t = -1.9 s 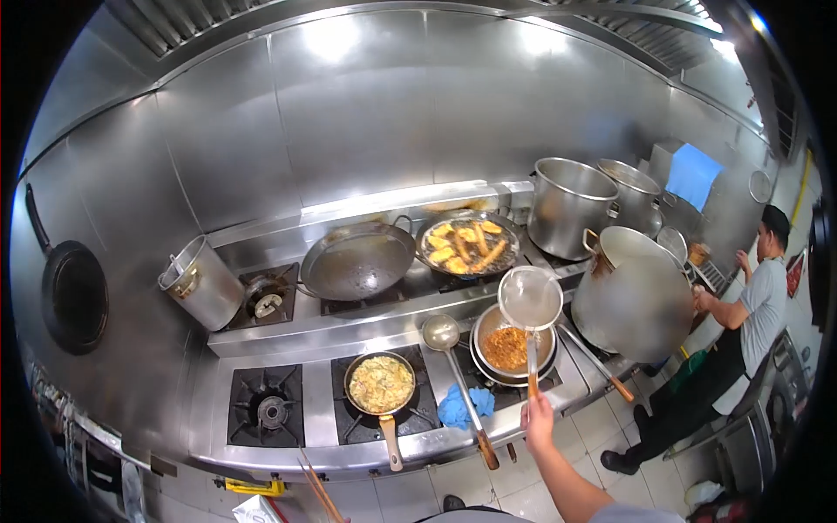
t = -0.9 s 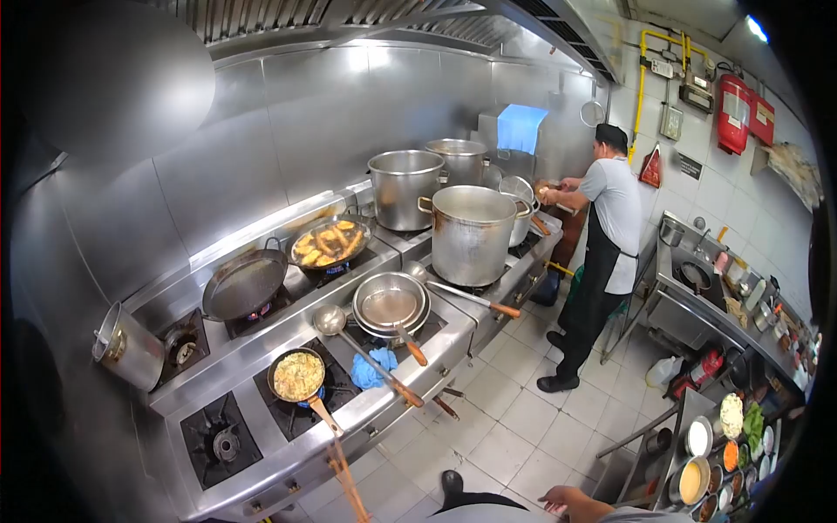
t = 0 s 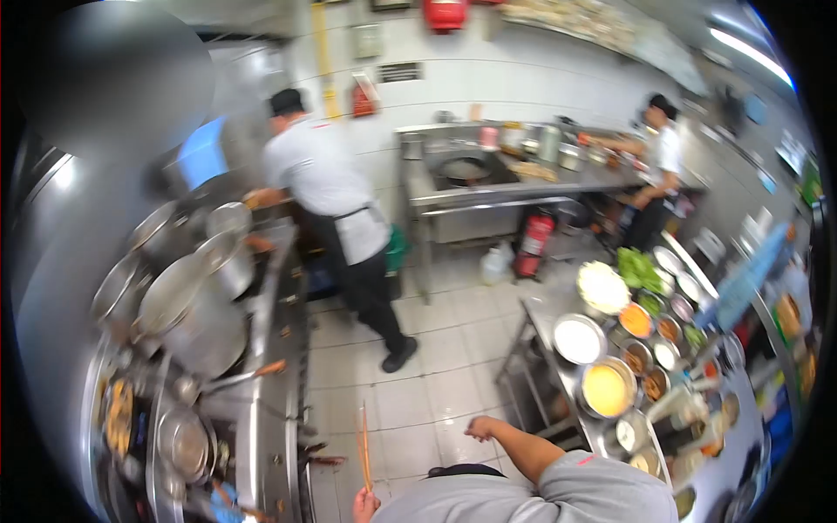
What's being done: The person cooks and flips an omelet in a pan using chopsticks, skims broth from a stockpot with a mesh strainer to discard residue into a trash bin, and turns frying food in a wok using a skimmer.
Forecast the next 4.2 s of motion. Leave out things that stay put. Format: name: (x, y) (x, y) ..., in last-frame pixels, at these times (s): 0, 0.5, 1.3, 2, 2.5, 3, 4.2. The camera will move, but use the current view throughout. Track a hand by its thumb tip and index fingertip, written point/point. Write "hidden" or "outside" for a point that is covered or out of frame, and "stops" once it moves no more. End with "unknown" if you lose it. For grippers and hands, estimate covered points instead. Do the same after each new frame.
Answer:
pair of long wooden chopsticks: (365, 454) (367, 453) (369, 452) (228, 458) (205, 458) (199, 455) (203, 448)
left hand: (368, 491)/(370, 487) (417, 467)/(415, 465) (369, 474)/(370, 479) (254, 468)/(252, 462) (210, 463)/(214, 461) (213, 475)/(222, 466) (310, 390)/(308, 384)
right hand: (462, 432)/(469, 434) (518, 469)/(520, 478) (505, 474)/(507, 476) (429, 397)/(432, 397) (412, 397)/(415, 396) (430, 404)/(433, 404) (340, 335)/(339, 338)

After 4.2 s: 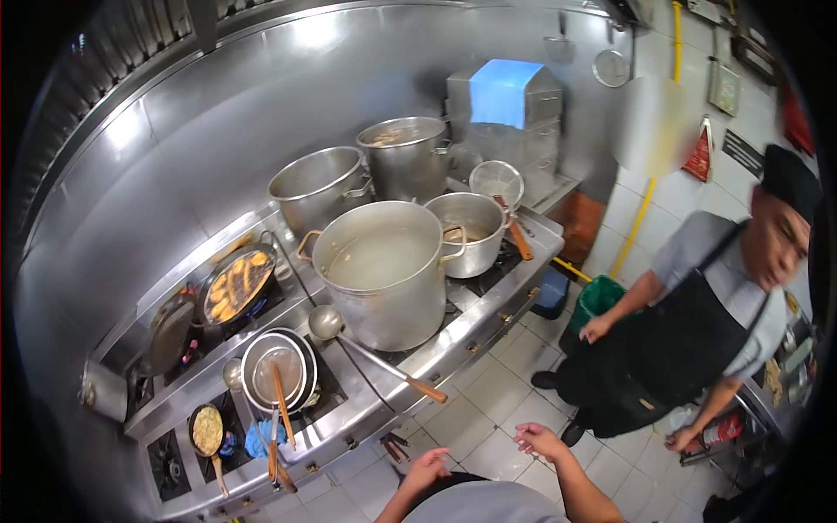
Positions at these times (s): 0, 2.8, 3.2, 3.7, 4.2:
flat mesh skimmer with wire handle: (611, 68) (605, 46) (558, 80) (529, 110) (416, 128)
left hand: (441, 458)/(445, 447) (566, 177)/(560, 171) (571, 137)/(560, 116) (528, 155)/(526, 157) (503, 220)/(481, 210)
right hand: (519, 432)/(516, 429) (613, 42)/(615, 39) (580, 64)/(575, 62) (549, 139)/(538, 116) (483, 145)/(476, 146)

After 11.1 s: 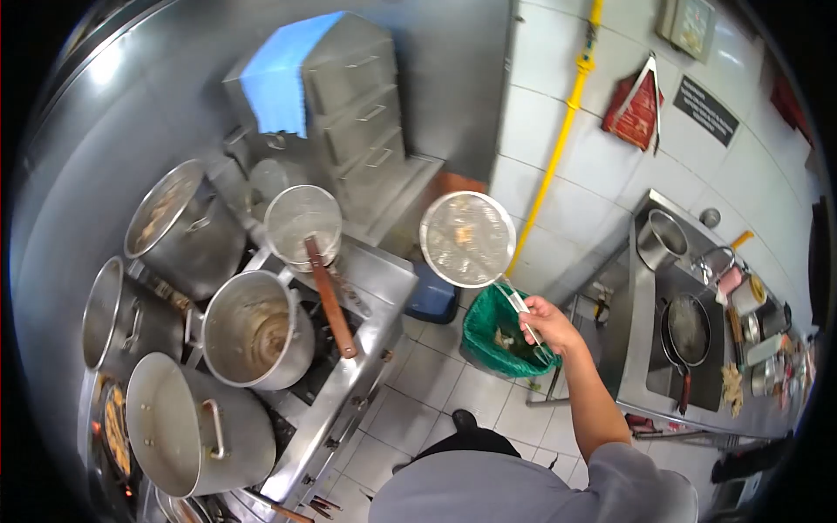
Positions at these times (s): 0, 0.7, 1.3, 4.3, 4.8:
flat mesh skimmer with wire handle: (468, 239) (526, 327) (556, 340) hidden hidden
right hand: (518, 313)/(516, 308) (532, 359)/(532, 354) (553, 357)/(548, 359) unknown

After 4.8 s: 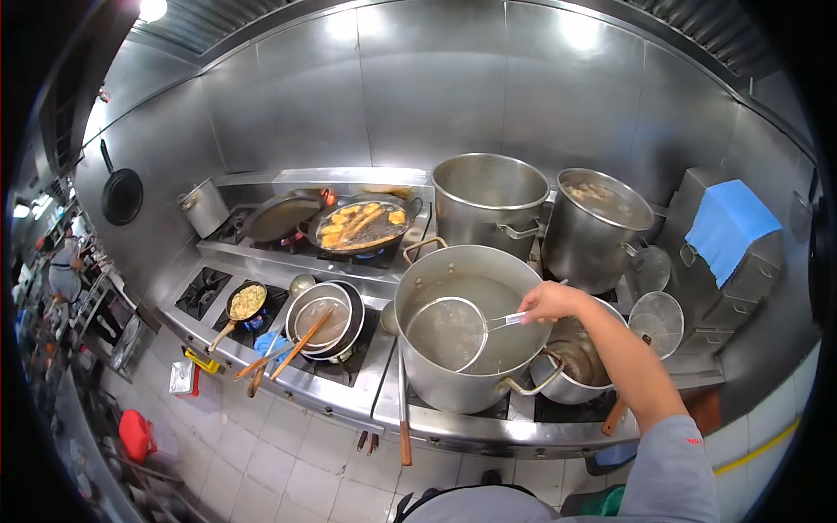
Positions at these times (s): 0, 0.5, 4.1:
flat mesh skimmer with wire handle: hidden (506, 263) (476, 287)

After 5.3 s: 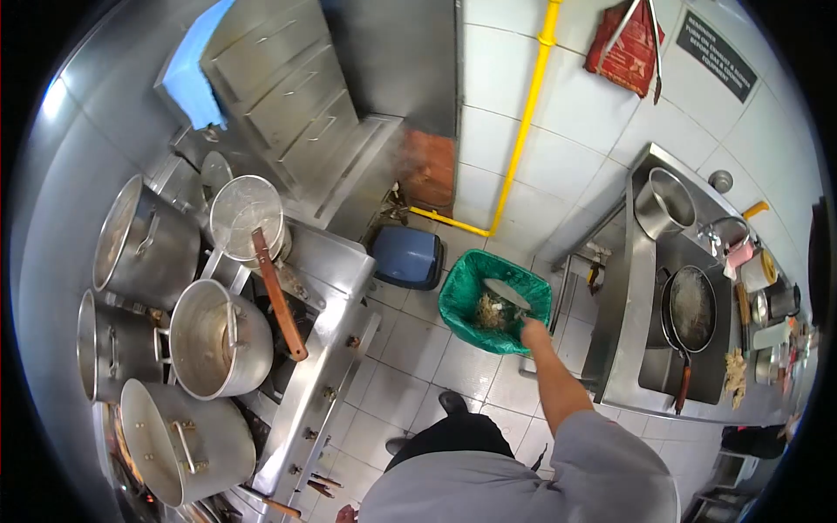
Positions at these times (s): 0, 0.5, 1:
flat mesh skimmer with wire handle: (506, 294) (528, 286) (413, 187)
right hand: (525, 326)/(522, 316) (542, 329)/(542, 321) (461, 291)/(457, 288)

